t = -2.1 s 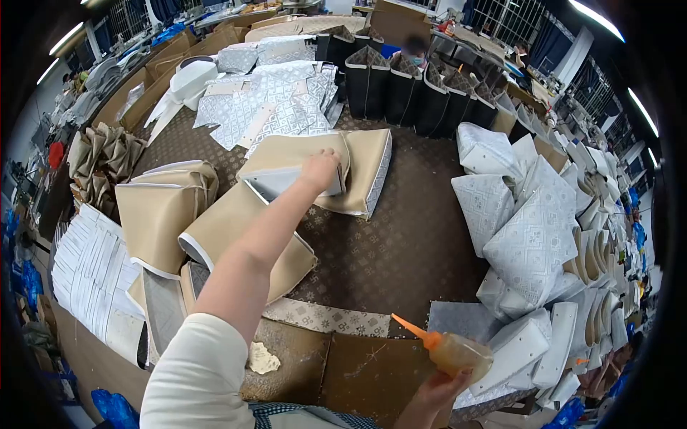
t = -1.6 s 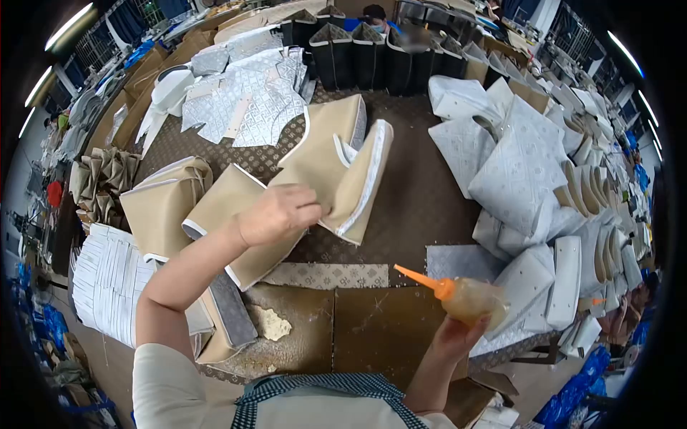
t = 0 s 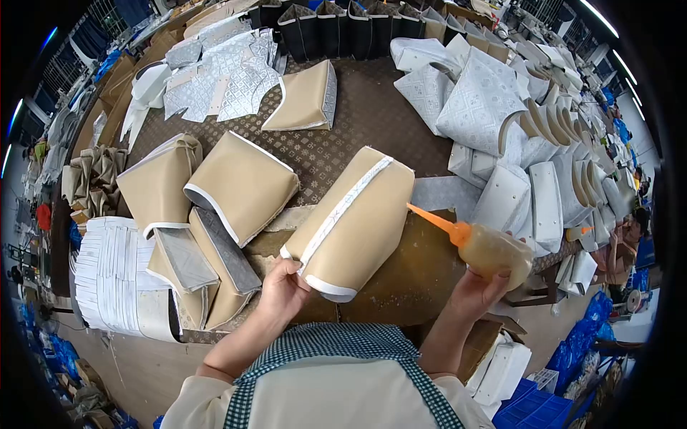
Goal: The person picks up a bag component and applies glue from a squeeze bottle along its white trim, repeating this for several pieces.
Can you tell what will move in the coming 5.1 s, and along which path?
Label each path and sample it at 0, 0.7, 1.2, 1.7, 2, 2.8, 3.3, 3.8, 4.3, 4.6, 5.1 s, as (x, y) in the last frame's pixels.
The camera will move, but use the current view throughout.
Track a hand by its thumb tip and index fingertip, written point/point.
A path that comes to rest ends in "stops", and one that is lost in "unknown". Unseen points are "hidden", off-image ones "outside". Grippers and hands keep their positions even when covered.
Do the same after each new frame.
glue squeeze bottle with orange nozzle: (492, 252) (460, 271) (470, 269) (485, 255) (477, 256) (464, 269) (440, 284) (439, 287) (445, 282) (447, 281) (444, 275)
beige bag piece with white trim: (349, 223) (364, 240) (364, 241) (364, 240) (363, 240) (364, 241) (366, 239) (371, 233) (368, 232) stops
left hand: (288, 269)/(302, 250) (298, 267)/(317, 252) (298, 264)/(319, 254) unknown
right hand: (510, 273)/(522, 245) (465, 296)/(512, 260) (471, 290)/(519, 264) (490, 271)/(527, 257) (486, 272)/(521, 254) (469, 292)/(512, 264) (445, 310)/(495, 274) (440, 310)/(494, 278) (438, 311)/(492, 277) (443, 306)/(497, 278) (444, 299)/(494, 267)

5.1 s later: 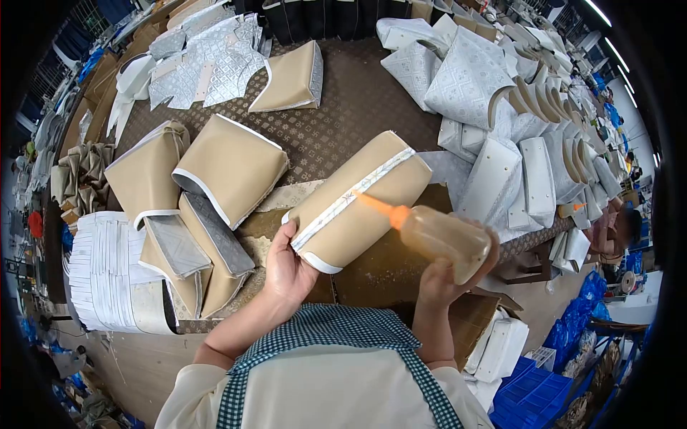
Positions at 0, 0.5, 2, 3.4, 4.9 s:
glue squeeze bottle with orange nozzle: (442, 238) (474, 247) (449, 237) (450, 228) (425, 265)
beige bag piece with white trim: (357, 202) (327, 149) (345, 209) stops
left hand: (290, 220)/(313, 209) (331, 198)/(327, 182) (284, 222)/(305, 212) stops
right hand: (445, 261)/(493, 230) (484, 263)/(516, 243) (462, 258)/(501, 223) (462, 246)/(493, 221) (437, 285)/(487, 243)

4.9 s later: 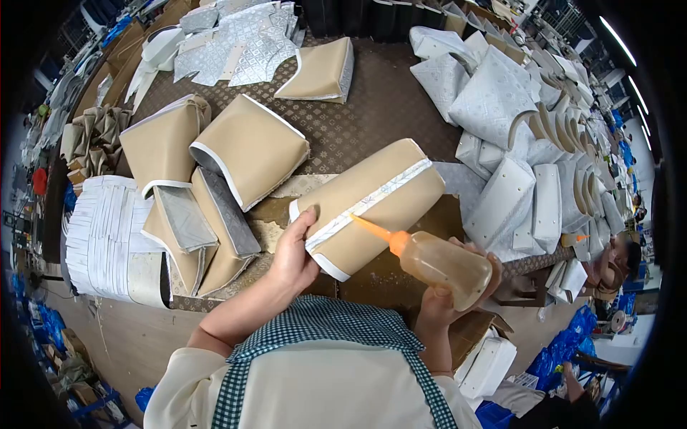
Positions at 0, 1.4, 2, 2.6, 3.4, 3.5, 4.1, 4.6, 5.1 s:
glue squeeze bottle with orange nozzle: (443, 266) (469, 194) (470, 185) (472, 193) (488, 235) (487, 232) (513, 246) (497, 239) (460, 227)
beige bag piece with white trim: (367, 207) (217, 122) stops
beige bag piece with white trim: (319, 73) (319, 73) (326, 73) (343, 78) (360, 89) (366, 86) (409, 165) (392, 187) (368, 191)
left hand: (311, 209)/(329, 205) (312, 73)/(306, 60) (297, 83)/(288, 81) (326, 103)/(322, 106) (361, 107)/(358, 113) (367, 94)/(366, 99) (356, 127)/(369, 128) (335, 185)/(351, 181) (311, 204)/(332, 200)
right hand: (454, 286)/(501, 253) (489, 206)/(493, 189) (483, 192)/(486, 191) (483, 201)/(487, 196) (495, 245)/(504, 236) (496, 243)/(504, 233) (530, 264)/(534, 240) (511, 259)/(527, 235) (470, 250)/(507, 218)

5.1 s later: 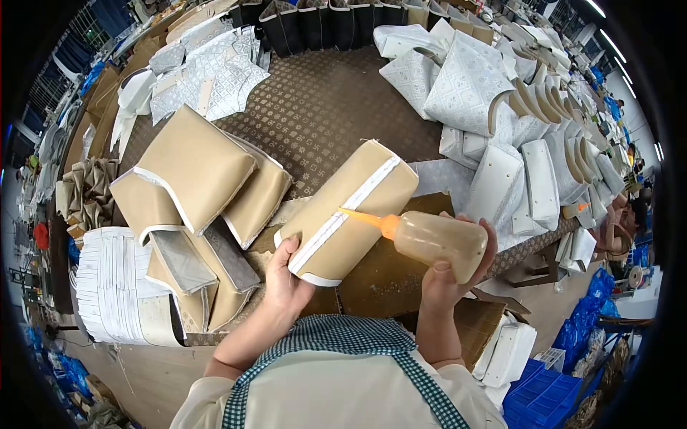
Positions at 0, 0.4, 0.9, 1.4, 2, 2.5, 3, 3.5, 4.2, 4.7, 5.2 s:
glue squeeze bottle with orange nozzle: (437, 241) (447, 228) (463, 206) (459, 206) (425, 240) (414, 262) (406, 271) (416, 268) (458, 252) (485, 256) (457, 244)
beige bag piece with white trim: (346, 212) (342, 214) (340, 216) (339, 219) (338, 217) (340, 216) (341, 218) (342, 216) (324, 151) (367, 193) (366, 207)
right hand: (447, 266)/(489, 221) (453, 248)/(499, 213) (469, 217)/(509, 199) (465, 218)/(503, 199) (440, 257)/(477, 217) (425, 283)/(468, 237) (407, 297)/(465, 246) (419, 294)/(473, 245) (473, 271)/(497, 242) (502, 278)/(521, 246) (463, 265)/(507, 233)

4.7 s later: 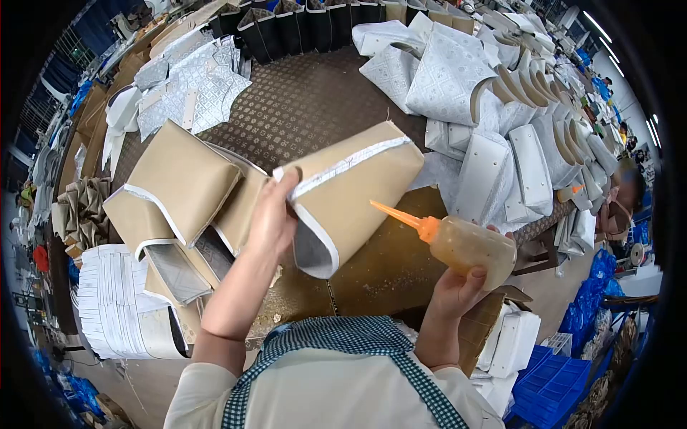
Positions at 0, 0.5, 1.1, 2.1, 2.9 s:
glue squeeze bottle with orange nozzle: (470, 248) (438, 238) (466, 203) (448, 225) (423, 254)
beige bag piece with white trim: (346, 193) (345, 207) (343, 214) stops
left hand: (294, 168)/(303, 164) (280, 232)/(300, 222) (278, 242)/(296, 231) (281, 244)/(298, 234) (281, 240)/(302, 229)
right hand: (488, 270)/(509, 235) (443, 259)/(491, 222) (473, 214)/(513, 198) (455, 243)/(490, 216) (429, 280)/(475, 238)

